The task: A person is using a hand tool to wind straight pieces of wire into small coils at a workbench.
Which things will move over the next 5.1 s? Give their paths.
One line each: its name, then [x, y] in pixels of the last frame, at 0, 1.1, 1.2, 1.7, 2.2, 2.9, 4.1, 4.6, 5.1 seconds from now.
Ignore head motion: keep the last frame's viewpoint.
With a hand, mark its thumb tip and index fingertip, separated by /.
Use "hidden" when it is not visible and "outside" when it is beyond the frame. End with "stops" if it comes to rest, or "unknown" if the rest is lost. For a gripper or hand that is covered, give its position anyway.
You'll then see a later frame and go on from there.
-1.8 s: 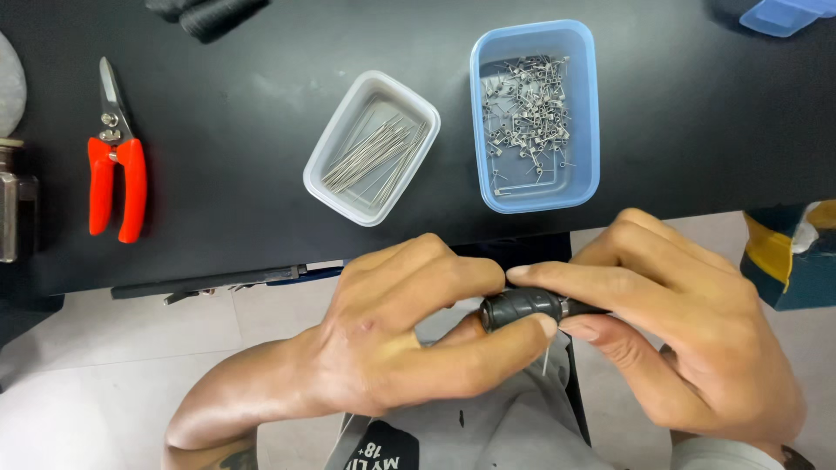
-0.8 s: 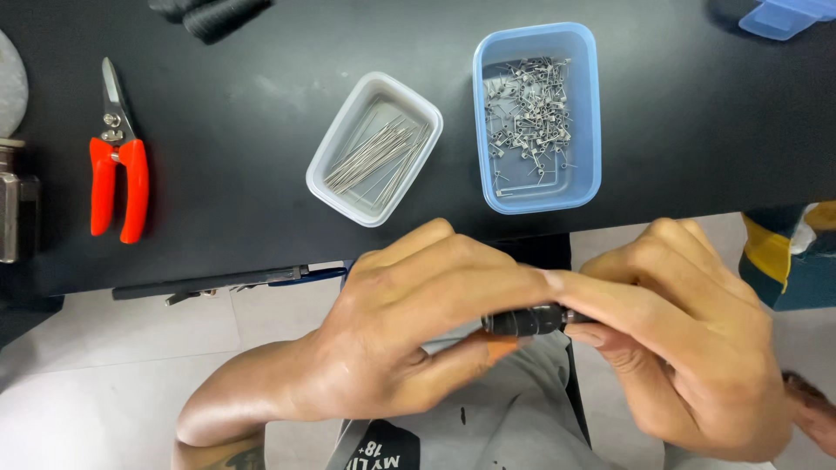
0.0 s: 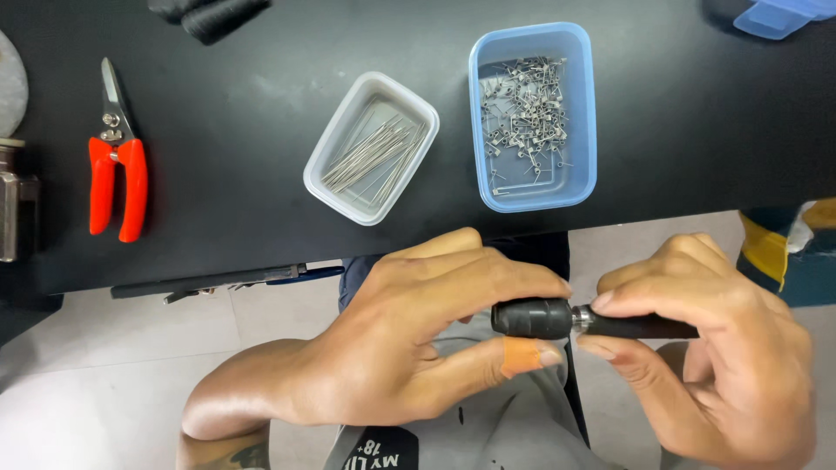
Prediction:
black cylindrical winding sleeve: [532, 319] [405, 252] [396, 247] [441, 291] [472, 296] [524, 304] [524, 296] [526, 314] [527, 314]
black-handled mandrel tool: [627, 324] [588, 208] [571, 208] [564, 269] [594, 287] [583, 311] [593, 309] [589, 304] [590, 311]
thin steel wire piece: hidden hidden [459, 188] [522, 277] [532, 278] [546, 262] [547, 345] [546, 335] [558, 311]
left hand: [546, 361]/[557, 307] [385, 159]/[383, 181] [425, 184]/[427, 195] [510, 282]/[502, 285] [470, 320]/[540, 232] [516, 296]/[505, 272] [517, 305]/[542, 292] [518, 320]/[545, 284] [527, 321]/[555, 299]
right hand: [597, 340]/[601, 301] [557, 208]/[569, 191] [547, 210]/[561, 189] [551, 285]/[540, 249] [530, 286]/[566, 274] [546, 290]/[569, 288] [585, 322]/[549, 247] [579, 313]/[531, 263] [599, 320]/[543, 270]

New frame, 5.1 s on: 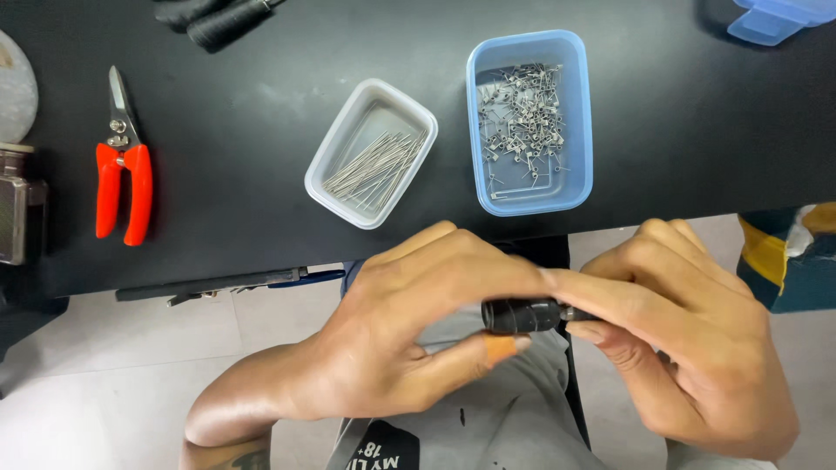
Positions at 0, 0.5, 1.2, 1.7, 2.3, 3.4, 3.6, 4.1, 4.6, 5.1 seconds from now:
black cylindrical winding sleeve: [521, 316] [519, 315] [457, 278] [422, 258] [492, 283] [529, 321] [521, 320] [529, 324] [524, 319] [517, 314]
black-handled mandrel tool: [584, 313] [611, 309] [621, 212] [553, 231] [567, 279] [602, 311] [620, 319] [628, 329] [625, 314] [614, 307]
thin steel wire piece: [553, 313] [563, 295] hidden hidden hidden hidden hidden hidden hidden hidden
thin steel wire piece: hidden hidden hidden [502, 233] [530, 270] [542, 277] [546, 279] [553, 285] [559, 289] [565, 293]
left hand: [522, 322]/[548, 301] [527, 332]/[550, 293] [378, 167]/[351, 164] [486, 247]/[482, 257] [491, 296]/[516, 217] [516, 346]/[539, 288] [544, 382]/[544, 272] [550, 387]/[550, 266] [537, 350]/[553, 259] [531, 333]/[556, 292]
right hand: [591, 322]/[538, 273] [587, 325]/[588, 282] [590, 210]/[606, 193] [522, 235]/[549, 202] [512, 276]/[556, 251] [586, 335]/[569, 251] [600, 341]/[543, 315] [626, 336]/[548, 322] [595, 323]/[552, 289] [596, 326]/[581, 282]

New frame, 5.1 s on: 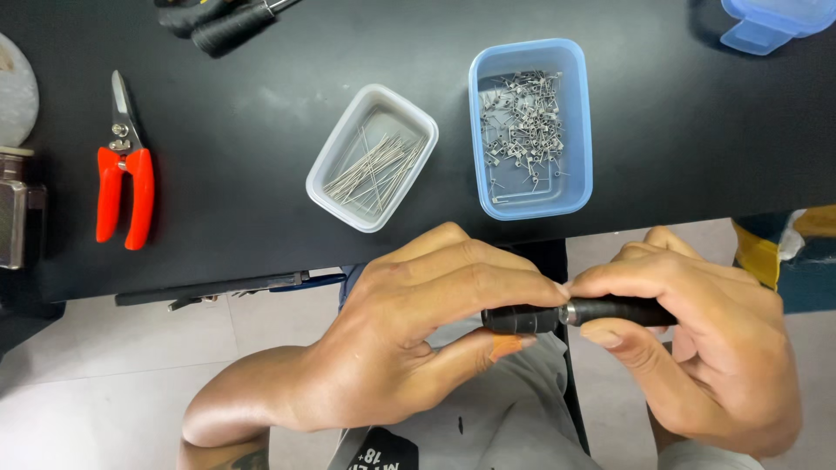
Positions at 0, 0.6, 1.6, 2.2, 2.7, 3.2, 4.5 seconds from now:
black cylindrical winding sleeve: [520, 319] hidden [448, 300] [508, 289] [514, 283] [518, 288] [500, 265]
black-handled mandrel tool: [614, 311] [611, 207] [571, 267] [576, 275] [589, 277] [577, 271] [578, 268]
thin steel wire piece: hidden hidden [524, 279] [538, 244] [551, 329] [549, 323] [536, 269]
left hand: [534, 337]/[558, 297] [382, 169]/[352, 181] [504, 285]/[497, 281] [492, 261]/[475, 325] [478, 273]/[534, 286] [524, 312]/[528, 276] [513, 282]/[507, 262]
right hand: [597, 330]/[581, 287] [576, 204]/[587, 188] [555, 283]/[546, 247] [541, 263]/[571, 260] [572, 289]/[522, 193] [569, 285]/[523, 228] [557, 279]/[556, 259]

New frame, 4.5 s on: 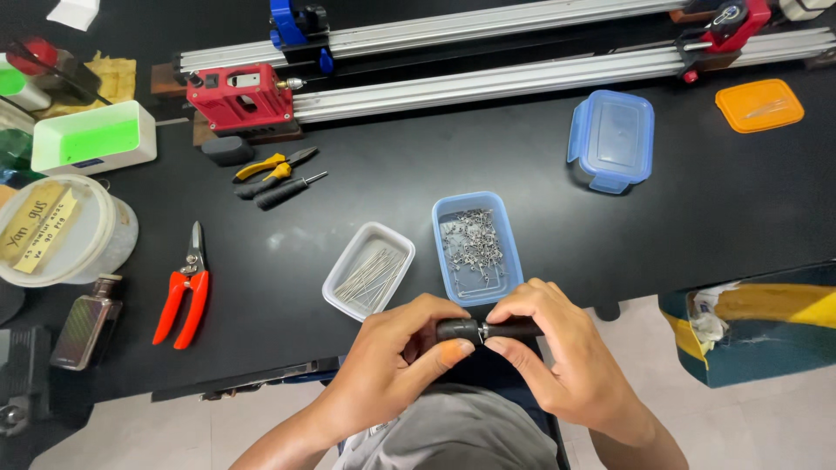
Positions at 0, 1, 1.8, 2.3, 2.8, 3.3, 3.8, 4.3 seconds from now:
black cylindrical winding sleeve: [457, 332] hidden [418, 348] [443, 347] [469, 346] [462, 347] [465, 353] [469, 360]
black-handled mandrel tool: [509, 330] [531, 292] [495, 323] [511, 343] [520, 340] [515, 340] [515, 345] [520, 351]
thin steel wire piece: hidden hidden [467, 331] [483, 351] [501, 373] [499, 375] [493, 377] [496, 358]
left hand: [465, 340]/[464, 332] [375, 279]/[367, 266] [459, 337]/[455, 339] [440, 370]/[477, 303] [465, 359]/[469, 327] [469, 367]/[465, 338] [471, 372]/[467, 339] [476, 377]/[473, 341]
right hand: [496, 339]/[496, 326] [514, 293]/[517, 284] [484, 333]/[485, 311] [484, 346]/[499, 322] [500, 359]/[490, 279] [495, 351]/[494, 328] [503, 358]/[488, 326] [510, 362]/[494, 326]

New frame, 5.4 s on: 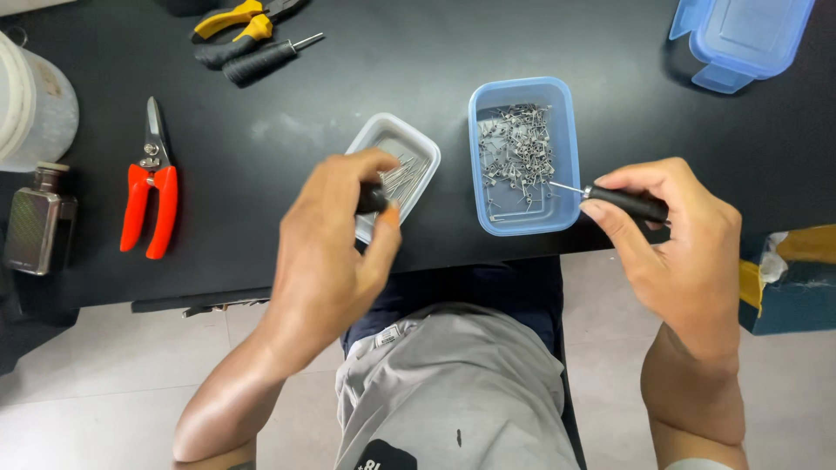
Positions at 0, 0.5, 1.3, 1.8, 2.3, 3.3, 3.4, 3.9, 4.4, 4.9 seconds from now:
black cylindrical winding sleeve: [370, 198] [382, 238] [444, 320] [484, 308] [530, 293] [512, 320] [520, 313] [519, 318] [521, 314] [485, 278]
black-handled mandrel tool: [623, 202] [568, 219] [562, 294] [585, 294] [588, 291] [594, 310] [593, 317] [603, 320] [609, 318] [602, 280]
thin steel wire piece: hidden hidden [518, 303] [546, 270] [553, 250] [541, 272] [553, 276] [562, 326] [561, 330] [539, 285]
left hand: [400, 222]/[400, 182] [400, 186]/[388, 212] [502, 308]/[495, 307] [483, 333]/[545, 253] [510, 284]/[473, 317] [526, 355]/[521, 300] [516, 321]/[500, 332] [530, 348]/[521, 315] [536, 353]/[543, 317] [499, 309]/[508, 286]
right hand: [588, 199]/[605, 191] [532, 226]/[547, 210] [545, 309]/[539, 274] [539, 283]/[574, 276] [534, 273]/[581, 282] [579, 325]/[535, 314] [587, 320]/[558, 306] [588, 336]/[580, 308] [591, 335]/[599, 288] [568, 314]/[566, 272]

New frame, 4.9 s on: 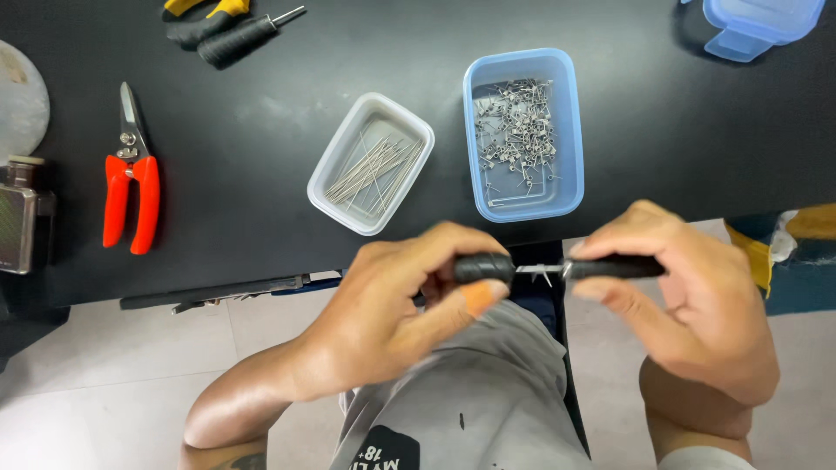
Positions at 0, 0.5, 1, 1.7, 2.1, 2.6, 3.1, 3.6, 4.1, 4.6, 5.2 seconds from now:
black cylindrical winding sleeve: [483, 269] [454, 271] [426, 273] [481, 277] [522, 280] [509, 305] [497, 296] [506, 306] [522, 319] [514, 317] hidden
black-handled mandrel tool: [607, 268] [605, 207] [546, 247] [574, 281] [583, 280] [556, 296] [584, 284] [598, 303] [606, 322] [602, 315] [591, 210]
thin steel wire piece: hidden hidden [502, 254] [534, 246] [544, 230] [533, 244] [521, 258] [534, 273] [546, 301] [557, 302] hidden
left hand: [498, 302]/[508, 276] [368, 167]/[356, 191] [488, 262]/[482, 265] [482, 316]/[535, 238] [494, 255]/[477, 282] [482, 279]/[519, 294] [519, 326]/[521, 246] [531, 369]/[527, 254] [532, 354]/[528, 294] [528, 345]/[545, 300] [369, 158]/[354, 185]
right hand: [572, 303]/[569, 260] [575, 209]/[589, 192] [520, 256]/[531, 227] [531, 260]/[560, 263] [528, 254]/[564, 262] [556, 307]/[505, 264] [562, 296]/[518, 271] [583, 310]/[529, 302] [604, 333]/[532, 333] [588, 334]/[577, 290] [562, 206]/[573, 191]

